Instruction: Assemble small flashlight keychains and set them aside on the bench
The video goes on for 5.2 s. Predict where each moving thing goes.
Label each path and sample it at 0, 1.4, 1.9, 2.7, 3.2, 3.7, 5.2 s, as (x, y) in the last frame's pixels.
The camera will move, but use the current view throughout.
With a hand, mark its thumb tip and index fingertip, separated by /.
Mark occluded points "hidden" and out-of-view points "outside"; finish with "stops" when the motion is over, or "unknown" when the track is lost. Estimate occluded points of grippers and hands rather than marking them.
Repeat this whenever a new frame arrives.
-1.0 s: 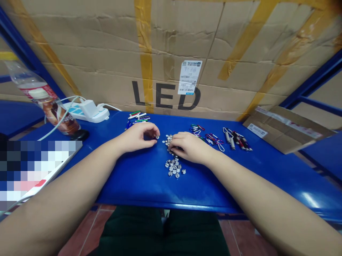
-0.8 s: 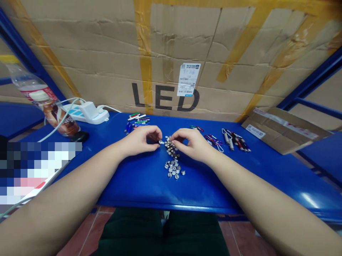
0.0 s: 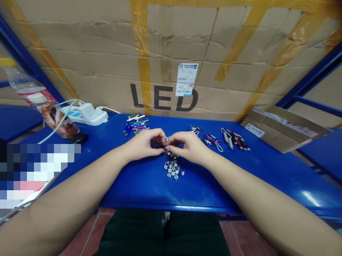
purple mini flashlight body: (161, 146) (166, 143) (163, 141) (165, 142) (165, 141) (166, 141) (160, 134)
silver flashlight end cap: hidden (171, 142) (172, 141) (173, 141) (174, 140) (174, 140) (164, 132)
left hand: (164, 150)/(163, 144) (169, 145)/(171, 142) (169, 144)/(171, 142) (170, 144)/(173, 143) (171, 143)/(174, 141) (170, 144)/(174, 141) (163, 132)/(169, 130)
right hand: (167, 147)/(166, 148) (173, 144)/(171, 146) (170, 143)/(173, 141) (172, 140)/(175, 149) (173, 137)/(176, 149) (171, 140)/(177, 147) (197, 135)/(198, 137)

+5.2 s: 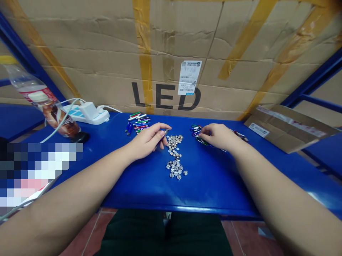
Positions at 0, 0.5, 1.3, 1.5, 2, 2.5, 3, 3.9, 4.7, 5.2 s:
purple mini flashlight body: (162, 133) (164, 132) (169, 139) (170, 140) (170, 138) (171, 138) (171, 139) (171, 140) (226, 122) (224, 126)
purple carabiner clip: hidden (194, 129) (176, 134) (177, 131) (177, 130) (176, 131) (177, 133) (179, 136) (226, 111) (222, 118)
silver flashlight end cap: (167, 131) (167, 131) (172, 136) (174, 136) (174, 134) (174, 135) (174, 136) (174, 138) hidden hidden
left hand: (165, 131)/(171, 130) (167, 136)/(170, 132) (173, 143)/(176, 136) (173, 144)/(176, 137) (174, 144)/(174, 135) (176, 144)/(175, 137) (177, 145)/(176, 140) (173, 145)/(175, 139) (167, 141)/(170, 136) (155, 129)/(155, 125)
right hand: (200, 135)/(201, 136) (195, 132)/(194, 135) (178, 139)/(175, 132) (177, 135)/(176, 130) (175, 135)/(179, 134) (174, 136)/(181, 138) (174, 138)/(182, 138) (178, 138)/(178, 138) (220, 113)/(224, 112) (221, 121)/(220, 120)

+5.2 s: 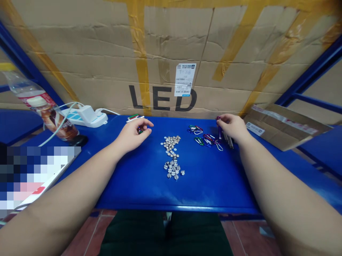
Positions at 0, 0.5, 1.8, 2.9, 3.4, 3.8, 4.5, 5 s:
black mini flashlight body: hidden hidden (158, 132) (161, 145) stops
left hand: (152, 130)/(152, 127) (131, 118)/(131, 115) (157, 136)/(159, 127) (166, 151)/(169, 145) (166, 150)/(169, 147) (166, 149)/(169, 146) (162, 147)/(162, 143) (160, 147)/(164, 145)
right hand: (217, 121)/(216, 121) (221, 129)/(217, 125) (186, 152)/(182, 151) (173, 146)/(173, 147) (172, 149)/(171, 151) (175, 148)/(173, 149) (182, 147)/(178, 149) (174, 147)/(172, 147)

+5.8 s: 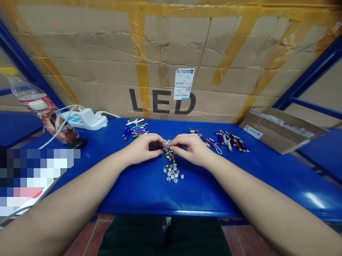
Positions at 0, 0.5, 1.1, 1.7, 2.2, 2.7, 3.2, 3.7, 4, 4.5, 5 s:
silver button battery: (168, 147) (168, 145) (180, 170) (196, 202) (196, 214) (170, 150) (166, 152) (165, 151) (165, 150) (165, 150) hidden
right hand: (170, 148)/(167, 149) (172, 146)/(169, 148) (181, 156)/(175, 157) (202, 220)/(196, 207) (201, 214)/(200, 221) (172, 153)/(173, 156) (169, 154)/(168, 155) (175, 149)/(171, 147) (179, 151)/(177, 151) (181, 153)/(179, 154) (170, 151)/(170, 152)

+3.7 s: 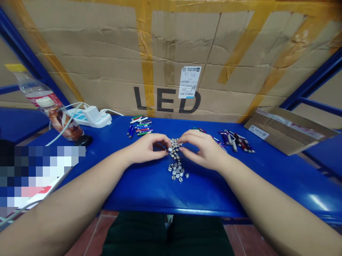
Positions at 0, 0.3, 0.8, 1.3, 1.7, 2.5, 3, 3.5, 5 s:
black mini flashlight body: (164, 146) (165, 147) (165, 147) (166, 148) (166, 149) (165, 144) (169, 146) (171, 149) (173, 150)
silver flashlight end cap: (187, 175) (187, 175) (187, 175) (187, 175) (187, 175) (185, 167) (178, 146) (177, 150) (177, 150)
left hand: (168, 153)/(170, 149) (167, 153)/(169, 149) (167, 154)/(169, 149) (169, 156)/(172, 150) (169, 154)/(171, 150) (170, 152)/(174, 142) (172, 151)/(175, 150) (175, 150)/(171, 157) (177, 150)/(176, 154)
right hand: (181, 148)/(176, 146) (183, 150)/(181, 150) (185, 151)/(183, 153) (175, 150)/(176, 151) (176, 152)/(174, 152) (185, 169)/(187, 169) (179, 149)/(178, 148) (178, 151)/(178, 153) (177, 151)/(181, 158)

